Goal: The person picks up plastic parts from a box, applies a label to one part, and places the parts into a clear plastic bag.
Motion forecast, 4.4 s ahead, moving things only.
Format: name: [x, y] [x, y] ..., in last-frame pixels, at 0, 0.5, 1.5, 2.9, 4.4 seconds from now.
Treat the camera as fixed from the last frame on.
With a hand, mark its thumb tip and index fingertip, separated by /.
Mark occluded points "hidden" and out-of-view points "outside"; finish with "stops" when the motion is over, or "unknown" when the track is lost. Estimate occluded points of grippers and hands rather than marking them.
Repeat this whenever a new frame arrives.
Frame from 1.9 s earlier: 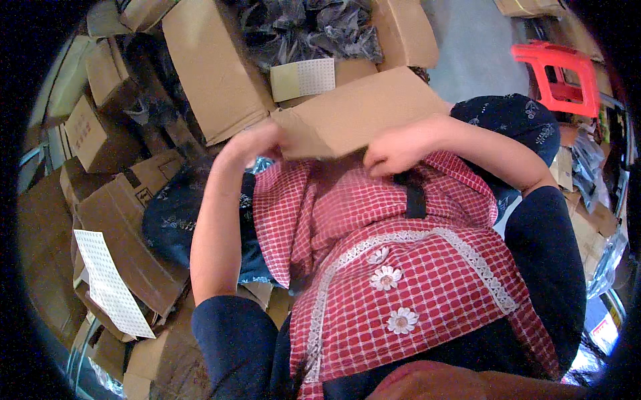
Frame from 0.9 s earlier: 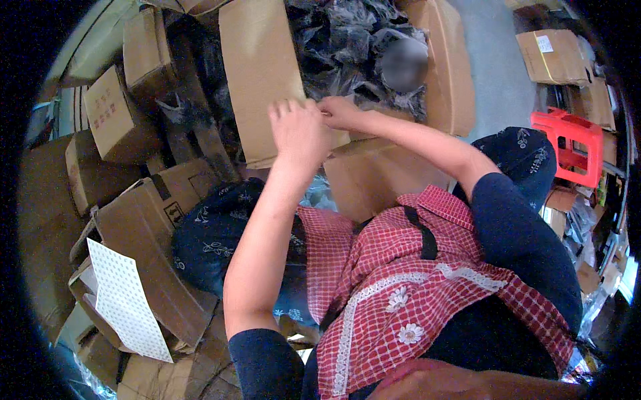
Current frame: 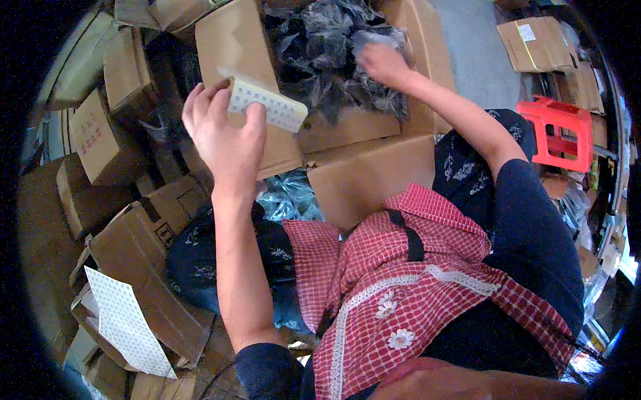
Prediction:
label sheet with yellow backing: [266, 104] [248, 104] [261, 109] [284, 156] [286, 182]
clear plastic bag: [373, 42] [327, 130] [374, 109] [323, 139] [323, 139]
left hand: [249, 106]/[232, 87] [226, 104]/[208, 88] [235, 102]/[227, 88] [251, 148]/[250, 137] [260, 168]/[255, 156]
right hand: [363, 63]/[366, 62] [347, 131]/[345, 126] [391, 86]/[393, 79] [378, 64]/[370, 49] [336, 93]/[346, 88]

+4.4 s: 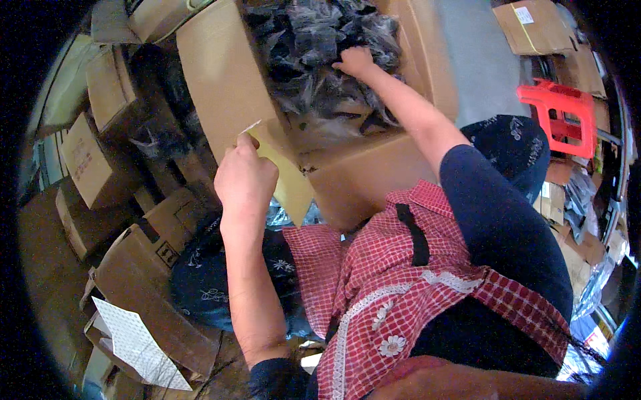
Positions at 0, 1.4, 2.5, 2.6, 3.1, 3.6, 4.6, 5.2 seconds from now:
label sheet with yellow backing: [282, 175] [284, 167] [292, 151] [293, 153] [298, 142] [303, 145] [290, 160] [287, 135]
left hand: [255, 159]/[250, 145] [253, 153]/[247, 138] [277, 155]/[267, 138] [277, 153]/[265, 136] [292, 166]/[282, 142] [298, 176]/[288, 147] [266, 142]/[259, 123] [279, 154]/[269, 130]
right hand: [337, 68]/[348, 62] [397, 79]/[393, 72] [313, 76]/[302, 65] [311, 67]/[298, 53] [353, 72]/[338, 63] [307, 37]/[301, 30] [379, 49]/[376, 41] [310, 68]/[309, 62]

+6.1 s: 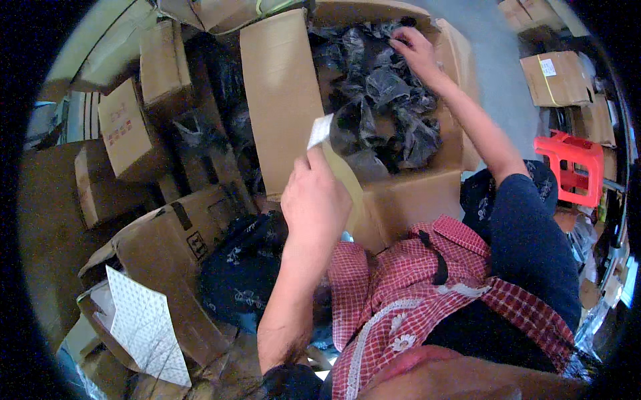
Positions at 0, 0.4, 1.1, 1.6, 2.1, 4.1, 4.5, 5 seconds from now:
label sheet with yellow backing: [339, 168] [346, 139] [386, 84] stops
black Y-shaped plastic part: hidden hidden hidden hidden hidden [353, 52] [332, 47] [322, 69]
left hand: [325, 179]/[315, 149] [318, 133]/[321, 112] [495, 293]/[593, 267] [515, 105]/[554, 58] [507, 200]/[576, 155] [363, 59]/[368, 33] outside/[362, 14] [308, 34]/[332, 50]
right hand: [390, 43]/[395, 40] [442, 109]/[444, 107] [431, 68]/[432, 59] [496, 28]/[497, 21] [476, 23]/[478, 17] [393, 92]/[390, 86] [423, 69]/[417, 60] [436, 69]/[430, 56]

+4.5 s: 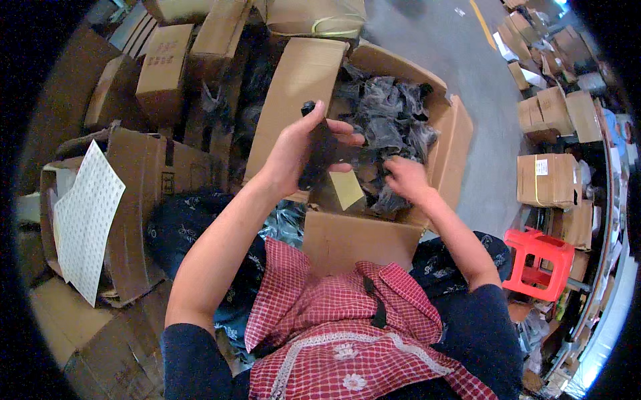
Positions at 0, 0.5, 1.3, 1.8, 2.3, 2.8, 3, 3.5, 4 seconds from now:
black Y-shaped plastic part: [322, 146] [312, 155] [308, 159] [322, 164] [297, 136] [321, 172] [323, 165] [305, 129] [329, 156]
left hand: [318, 101]/[350, 129] [314, 126]/[325, 143] [311, 133]/[319, 146] [325, 136]/[336, 145] [294, 108]/[308, 115] [332, 140]/[342, 154] [324, 141]/[332, 150] [307, 124]/[305, 121] [333, 142]/[322, 132]
right hand: [388, 177]/[387, 169] [388, 180]/[387, 170] [367, 182]/[366, 174] [351, 208]/[331, 168] [393, 188]/[392, 180] [383, 181]/[351, 148] [401, 167]/[398, 140] [389, 188]/[387, 181] [343, 180]/[348, 170]

